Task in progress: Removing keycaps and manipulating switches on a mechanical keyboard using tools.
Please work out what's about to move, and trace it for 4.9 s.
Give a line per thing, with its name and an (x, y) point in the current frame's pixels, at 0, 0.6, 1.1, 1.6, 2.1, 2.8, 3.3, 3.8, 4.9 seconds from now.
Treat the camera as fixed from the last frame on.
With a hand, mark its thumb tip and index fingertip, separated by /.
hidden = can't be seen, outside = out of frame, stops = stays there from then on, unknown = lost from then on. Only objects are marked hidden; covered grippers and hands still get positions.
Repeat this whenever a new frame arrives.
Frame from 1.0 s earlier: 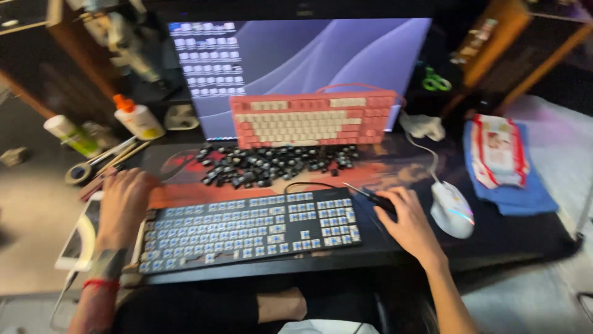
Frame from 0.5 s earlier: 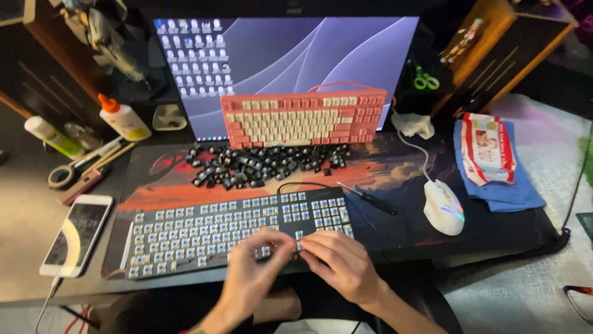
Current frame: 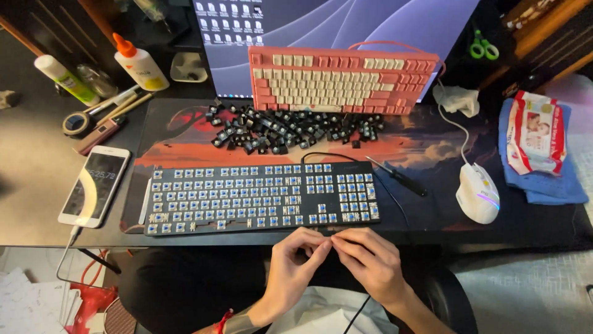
left hand: (329, 243)/(334, 244) (310, 224)/(305, 209) (311, 225)/(307, 212) (323, 232)/(324, 226) (329, 234)/(329, 232) (329, 234)/(331, 233) (319, 227)/(321, 219) (309, 224)/(317, 215) (307, 232)/(321, 219)
right hand: (333, 246)/(334, 240) (356, 217)/(356, 213) (335, 220)/(338, 219) (326, 228)/(329, 231) (333, 232)/(330, 233) (334, 235)/(332, 233) (340, 225)/(339, 223) (333, 217)/(337, 217) (336, 211)/(339, 215)

